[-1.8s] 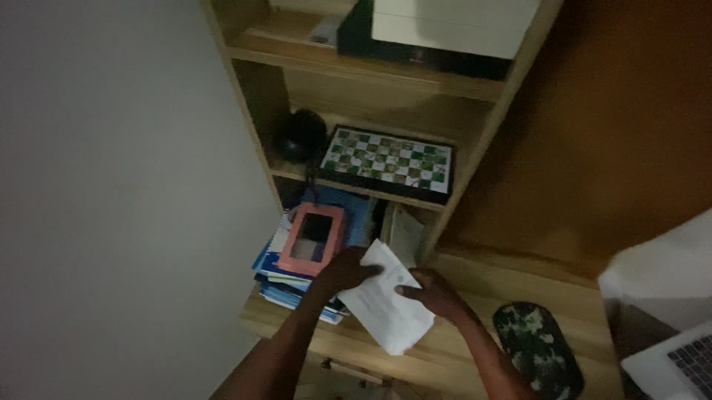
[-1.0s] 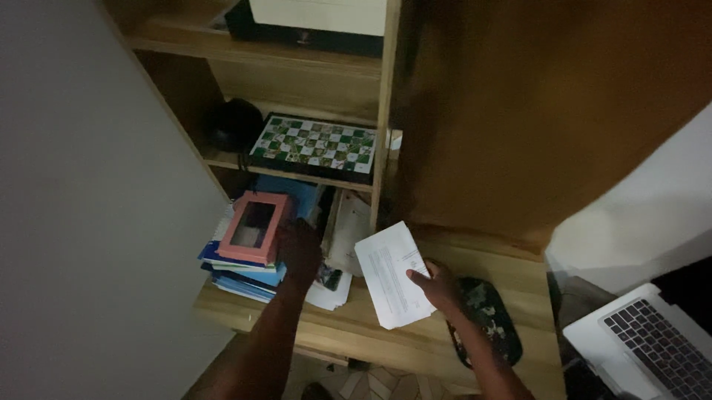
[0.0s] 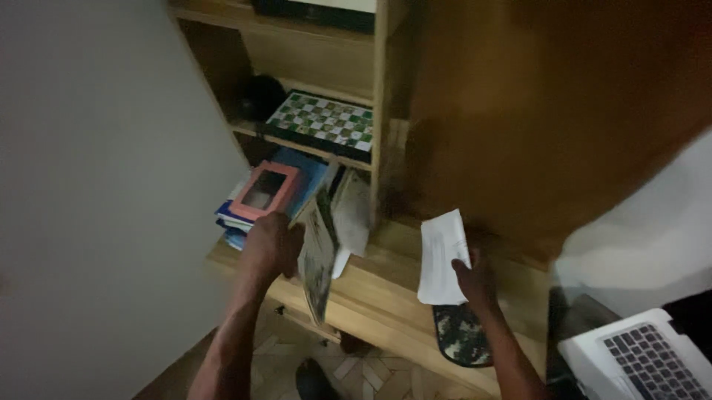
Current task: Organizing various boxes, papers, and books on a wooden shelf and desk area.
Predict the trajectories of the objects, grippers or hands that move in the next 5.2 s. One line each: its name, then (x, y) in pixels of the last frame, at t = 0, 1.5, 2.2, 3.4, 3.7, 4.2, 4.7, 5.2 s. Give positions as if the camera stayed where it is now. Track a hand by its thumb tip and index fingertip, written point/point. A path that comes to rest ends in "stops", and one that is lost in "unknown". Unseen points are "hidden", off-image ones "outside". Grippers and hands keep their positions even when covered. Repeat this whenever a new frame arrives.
folded white printed papers: (444, 259) (494, 293) (450, 245) (513, 274) (479, 251) (457, 252) (426, 275) hidden
green and white ISC book: (316, 256) (409, 279) (394, 266) (405, 274) (408, 269) (402, 261) (411, 263) (403, 272)
left hand: (302, 226)/(287, 245) (399, 323)/(396, 304) (348, 261)/(348, 260) (403, 292)/(400, 290) (391, 303)/(391, 270) (364, 255)/(376, 262) (379, 261)/(386, 262) (383, 286)/(371, 270)
right hand: (455, 258)/(463, 248) (513, 306)/(511, 297) (455, 261)/(463, 257) (521, 293)/(536, 291) (497, 270)/(512, 268) (465, 268)/(474, 265) (419, 282)/(427, 284) (435, 285)/(433, 285)

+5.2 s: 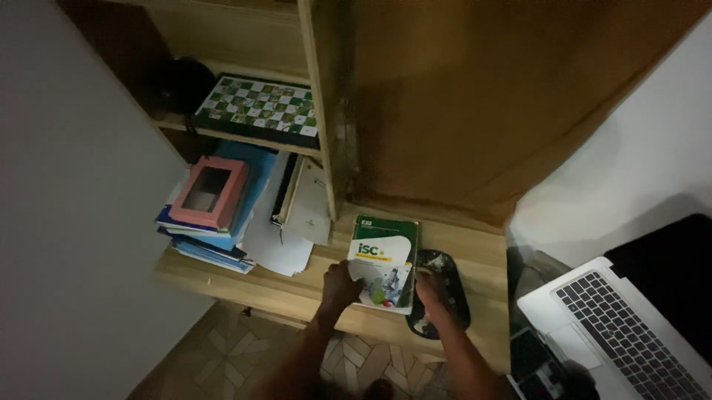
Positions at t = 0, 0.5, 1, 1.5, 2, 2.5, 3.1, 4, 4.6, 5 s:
green and white ISC book: (383, 263) (332, 262) (239, 224) (265, 212) (293, 203) (274, 198) stops
beige hardcover notebook: (308, 201) (308, 201) (316, 188) (318, 183) (311, 196) stops
left hand: (364, 282)/(350, 266) (316, 255)/(320, 259) (222, 233)/(215, 231) (252, 209)/(245, 208) (283, 207)/(279, 199) (311, 213)/(311, 216) (477, 322)/(476, 333) outside outside outside
right hand: (416, 271)/(413, 271) (389, 266)/(392, 249) (267, 231)/(268, 194) (293, 216)/(298, 196) (290, 230)/(289, 204) (341, 244)/(345, 230) (511, 345)/(501, 331) outside outside outside

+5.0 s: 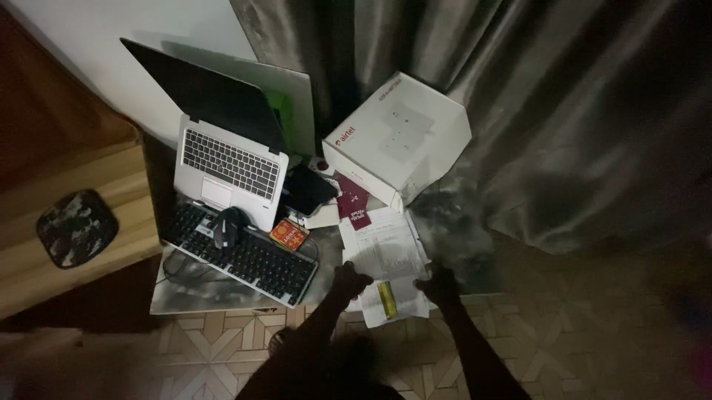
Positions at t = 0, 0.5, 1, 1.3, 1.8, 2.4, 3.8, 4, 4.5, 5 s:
white printed sheet: hidden hidden (392, 288) (388, 284) (400, 282) (383, 275) (198, 295) (122, 322) (7, 380) outside
cream envelope: (324, 218) (324, 218) (324, 218) (356, 221) (326, 238) (318, 246) (318, 246) (318, 246) (318, 246) hidden
paper slips with yellow and green labels: (388, 296) (410, 286) (389, 228) (339, 201) (280, 232) (277, 269) (277, 269) (277, 269) (277, 269) hidden
left hand: (372, 281)/(360, 276) (401, 312)/(389, 266) (383, 253)/(370, 250) (333, 215)/(326, 224) (284, 245)/(284, 254) (375, 298)/(367, 236) (160, 292)/(176, 312) (101, 316)/(119, 326) outside/(12, 356) outside
right hand: (414, 283)/(428, 265) (423, 265)/(433, 278) (424, 275)/(436, 279) (414, 298)/(430, 267) (445, 265)/(458, 279) (405, 249)/(403, 234) (250, 272)/(264, 253) (178, 285)/(201, 259) (86, 314)/(101, 297) (17, 306)/(37, 288)

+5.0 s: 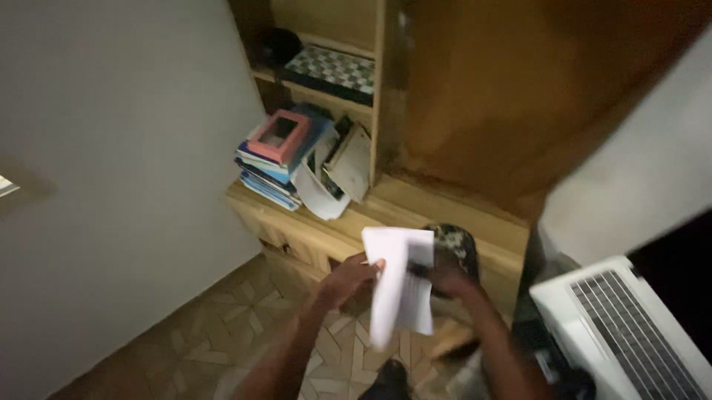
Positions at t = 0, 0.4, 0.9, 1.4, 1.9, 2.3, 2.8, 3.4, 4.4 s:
green and white ISC book: (324, 164) (324, 164) (324, 164) (324, 164) (324, 164) (325, 144) (328, 152) (300, 154) (417, 215)
white printed sheet: (399, 282) (366, 216) (388, 190) (378, 183) (372, 169) (366, 161) (375, 175) (351, 198) (473, 201)
beige hardcover notebook: (350, 162) (350, 162) (350, 162) (354, 148) stops
left hand: (380, 262)/(390, 266) (350, 211)/(349, 215) (339, 174)/(332, 158) (351, 163)/(345, 164) (352, 182)/(354, 181) (326, 143)/(325, 130) (324, 150)/(319, 145) (272, 144)/(269, 146) (431, 204)/(429, 214)
right hand: (408, 267)/(412, 258) (382, 216)/(379, 215) (401, 203)/(407, 200) (393, 202)/(401, 197) (387, 192)/(393, 189) (383, 184)/(387, 180) (387, 190)/(391, 183) (359, 194)/(354, 197) (453, 204)/(457, 214)

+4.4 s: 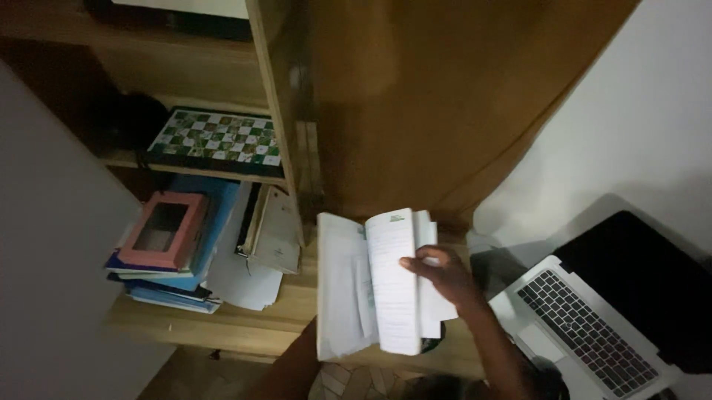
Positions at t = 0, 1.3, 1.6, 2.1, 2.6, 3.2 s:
green and white ISC book: (367, 283) (327, 268) (298, 269) (194, 258) (225, 236) (257, 257)
beige hardcover notebook: (277, 230) (277, 230) (277, 230) (280, 216) (281, 203) (278, 206)
left hand: (377, 260)/(376, 265) (314, 255)/(326, 265) (277, 267)/(280, 254) (179, 259)/(166, 227) (214, 241)/(195, 215) (254, 241)/(250, 226)
right hand: (404, 264)/(408, 269) (351, 242)/(372, 225) (321, 263)/(331, 249) (247, 269)/(248, 229) (278, 241)/(276, 214) (270, 233)/(263, 209)

